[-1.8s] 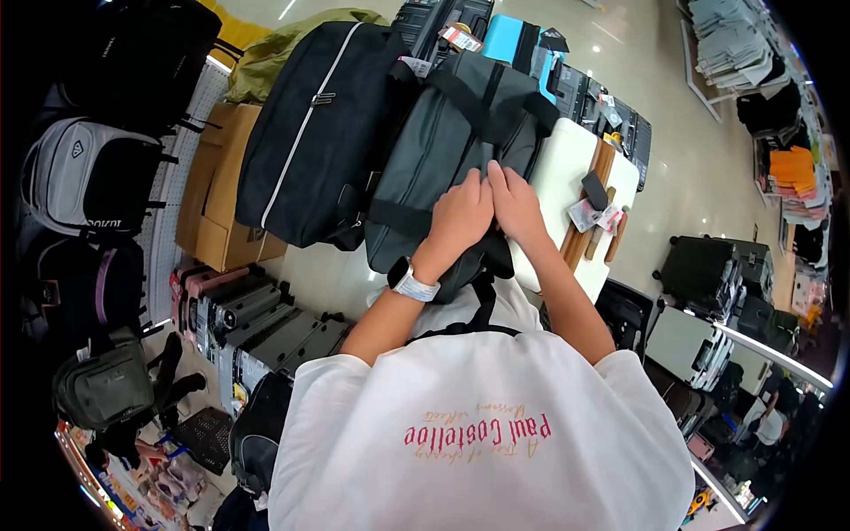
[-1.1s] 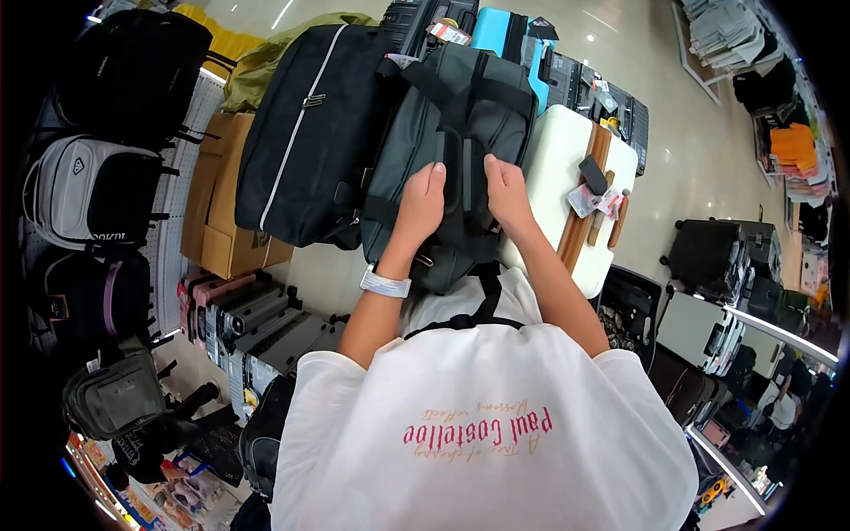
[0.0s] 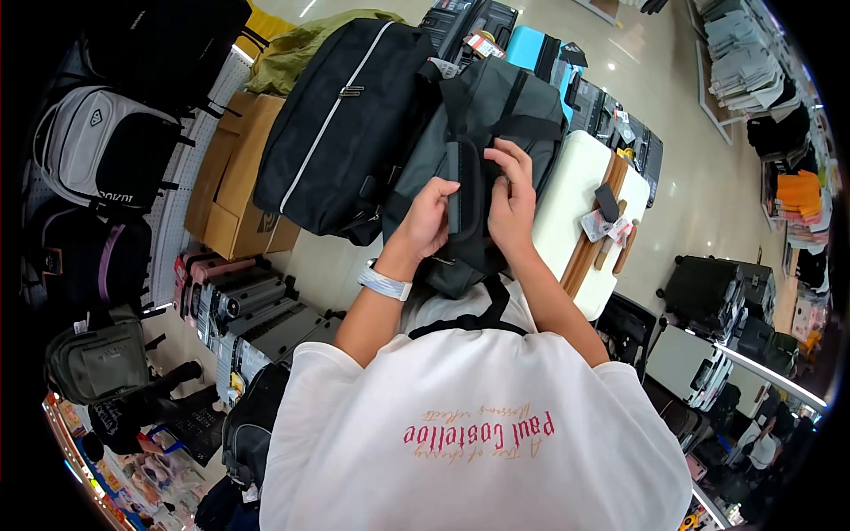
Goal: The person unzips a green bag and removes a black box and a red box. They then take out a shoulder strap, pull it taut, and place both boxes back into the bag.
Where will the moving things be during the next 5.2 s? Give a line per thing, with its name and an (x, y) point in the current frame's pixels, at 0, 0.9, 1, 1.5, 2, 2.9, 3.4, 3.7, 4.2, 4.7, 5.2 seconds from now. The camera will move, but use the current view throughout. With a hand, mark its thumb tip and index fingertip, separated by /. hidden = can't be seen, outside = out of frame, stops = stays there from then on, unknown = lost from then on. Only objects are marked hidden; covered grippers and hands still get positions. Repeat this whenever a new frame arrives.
dark green duffel bag: (475, 166) (479, 168) (477, 170) (478, 169) (485, 172) (474, 174) (469, 172) (469, 169) (464, 184) (462, 182) (473, 175)
left hand: (448, 183)/(480, 189) (455, 173)/(489, 181) (458, 181)/(480, 188) (490, 222)/(477, 178) (393, 179)/(377, 152) (431, 267)/(438, 252) (441, 272)/(428, 258) (439, 268)/(423, 258) (419, 292)/(410, 297) (400, 283)/(394, 287) (447, 200)/(441, 169)
right hand: (506, 180)/(490, 154) (490, 179)/(492, 166) (495, 177)/(498, 163) (490, 185)/(470, 180) (550, 207)/(538, 207) (501, 236)/(499, 226) (452, 240)/(446, 231) (450, 243)/(449, 234) (487, 170)/(494, 165) (527, 80)/(537, 79) (475, 217)/(474, 204)

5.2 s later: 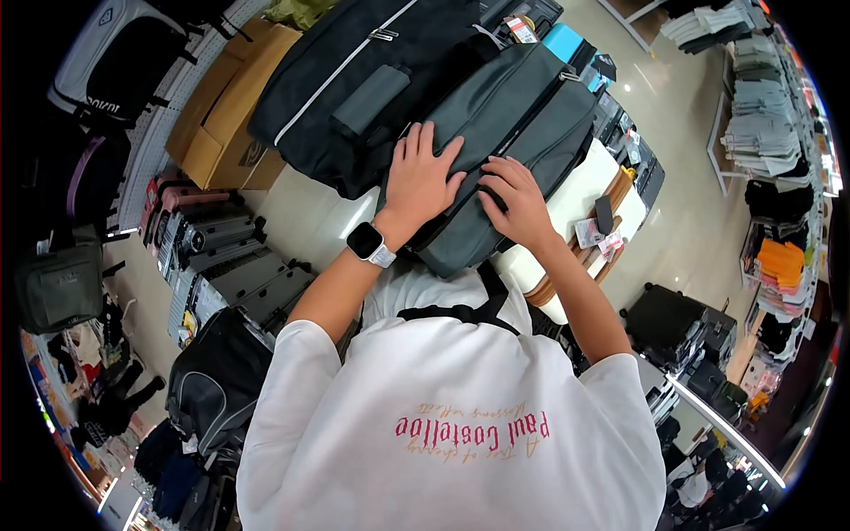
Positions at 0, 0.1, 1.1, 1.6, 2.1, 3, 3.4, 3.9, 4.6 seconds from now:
left hand: (459, 171)/(462, 138) (452, 163)/(457, 134) (409, 115)/(401, 121) (418, 125)/(414, 116) (409, 200)/(387, 190) (412, 183)/(395, 170) (539, 117)/(533, 93) (528, 109)/(528, 106) (521, 70)/(513, 70)
right hand: (485, 196)/(488, 182) (490, 198)/(496, 186) (541, 236)/(547, 236) (538, 234)/(543, 235) (426, 265)/(435, 258) (515, 192)/(523, 183) (568, 81)/(583, 74) (572, 86)/(579, 86) (572, 71)/(589, 76)

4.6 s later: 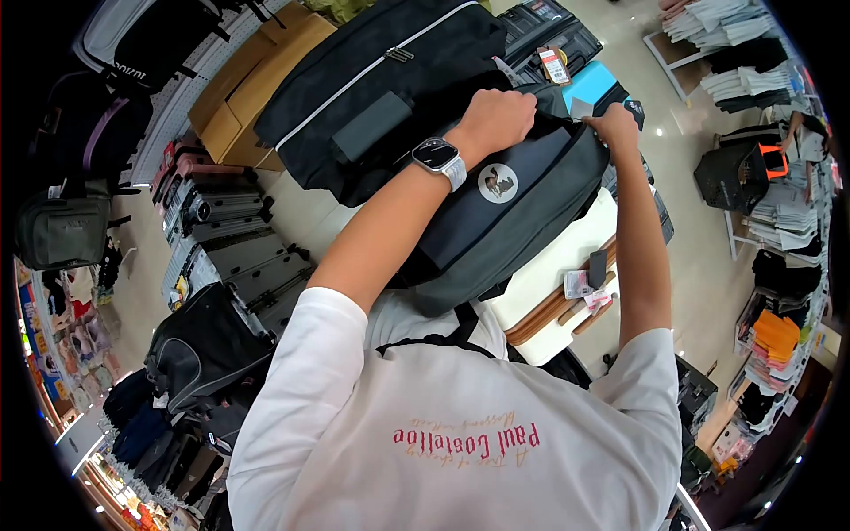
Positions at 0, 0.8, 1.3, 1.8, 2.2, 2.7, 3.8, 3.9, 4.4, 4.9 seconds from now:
dark green duffel bag: (502, 199) (491, 205) (501, 216) (498, 217) (495, 215) (502, 212) (518, 208) (517, 207) (518, 211) (513, 215)
black shoe box with round logo: (487, 196) (487, 196) (487, 196) (487, 196) (497, 205) (511, 212) (513, 200) (512, 199) (511, 204) (506, 205)
left hand: (531, 114)/(522, 112) (445, 172)/(459, 153) (423, 138)/(431, 130) (421, 151)/(432, 140) (419, 159)/(433, 145) (531, 201)/(562, 188) (538, 143)/(547, 114) (542, 140)/(547, 112) (550, 133)/(543, 111) (431, 234)/(432, 222)
right hand: (591, 118)/(607, 125) (516, 239)/(532, 241) (554, 266)/(555, 265) (562, 245)/(574, 226) (585, 211)/(571, 216) (600, 201)/(577, 204) (594, 197)/(598, 185) (600, 200)/(599, 188) (611, 205)/(606, 205) (602, 193)/(585, 190)

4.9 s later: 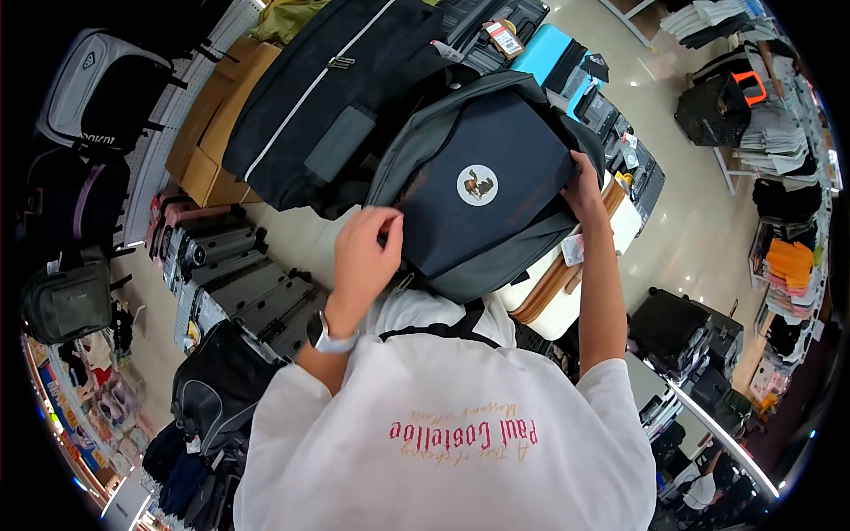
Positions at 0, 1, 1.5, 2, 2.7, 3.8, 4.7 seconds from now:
dark green duffel bag: (481, 189) (470, 201) (485, 202) (483, 192) (462, 201) (393, 232) (430, 207)
black shoe box with round logo: (483, 183) (477, 193) (490, 194) (492, 185) (495, 195) (581, 198) (278, 119)
left hand: (403, 225)/(402, 214) (357, 209)/(370, 172) (492, 124)/(491, 91) (494, 80)/(468, 86) (433, 136)/(421, 127) (426, 257)/(407, 174) (193, 214)/(217, 192)
right hand: (575, 149)/(558, 151) (575, 183)/(568, 170) (579, 189)/(567, 175) (577, 187)/(568, 173) (596, 233)/(605, 183) (697, 285)/(683, 254) (470, 223)/(474, 216)

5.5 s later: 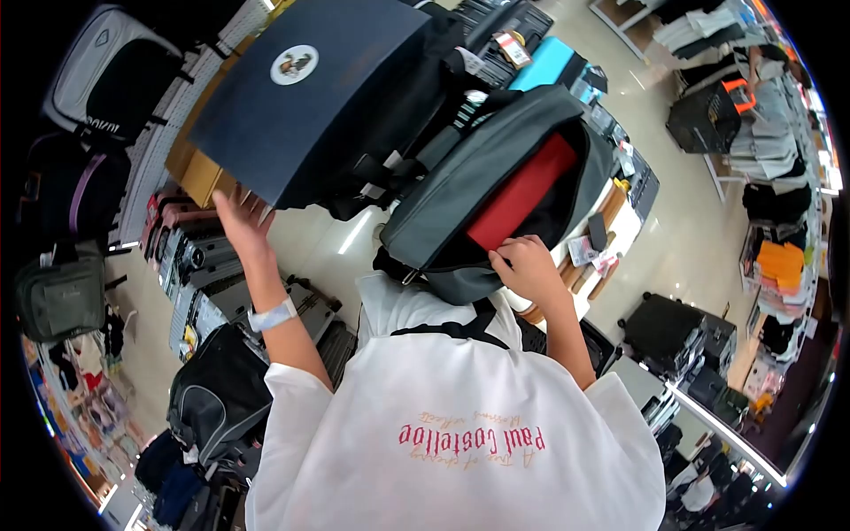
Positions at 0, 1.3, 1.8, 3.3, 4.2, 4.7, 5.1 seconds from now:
dark green duffel bag: (499, 194) (463, 193) (454, 200) (486, 175) (502, 177) (501, 184) (501, 184)
black shoe box with round logo: (312, 90) (326, 87) (266, 101) (219, 135) stops
red shoe box: (522, 192) (522, 192) (522, 192) (522, 192) (522, 192) (505, 181) (504, 179)
left hand: (217, 191)/(241, 186) (262, 166)/(260, 166) (199, 214)/(215, 196) (180, 185)/(193, 182) (479, 255)/(493, 231) (460, 185)/(439, 172) (469, 176)/(449, 179)
right hand: (496, 256)/(502, 261) (498, 228)/(501, 225) (505, 206)/(511, 205) (484, 234)/(489, 224) (507, 193)/(524, 194) (519, 194)/(508, 209) (536, 196)/(512, 190)

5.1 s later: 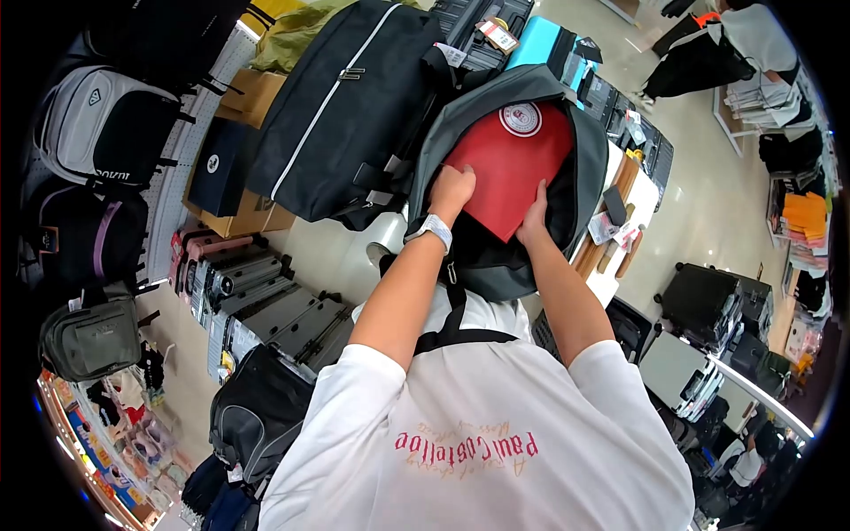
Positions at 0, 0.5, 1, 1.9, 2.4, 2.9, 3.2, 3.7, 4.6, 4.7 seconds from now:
red shoe box: (509, 166) (519, 174) (543, 210) (525, 283) (325, 207) (171, 214) (175, 223) (191, 173) (201, 168) (201, 168)
left hand: (471, 168)/(453, 174) (488, 160)/(460, 162) (459, 135)/(486, 139) (378, 362)/(399, 310) (255, 296)/(273, 285) (173, 303)/(192, 272) (172, 272)/(193, 265) (180, 209)/(191, 213) (311, 256)/(300, 275) (348, 277)/(332, 290)
right hand: (545, 178)/(521, 176) (550, 188)/(528, 185) (617, 222)/(580, 220) (617, 408)/(612, 356) (473, 327)/(452, 270) (192, 240)/(220, 191) (190, 244)/(221, 212) (196, 202)/(216, 183) (321, 278)/(322, 283) (364, 298)/(364, 305)

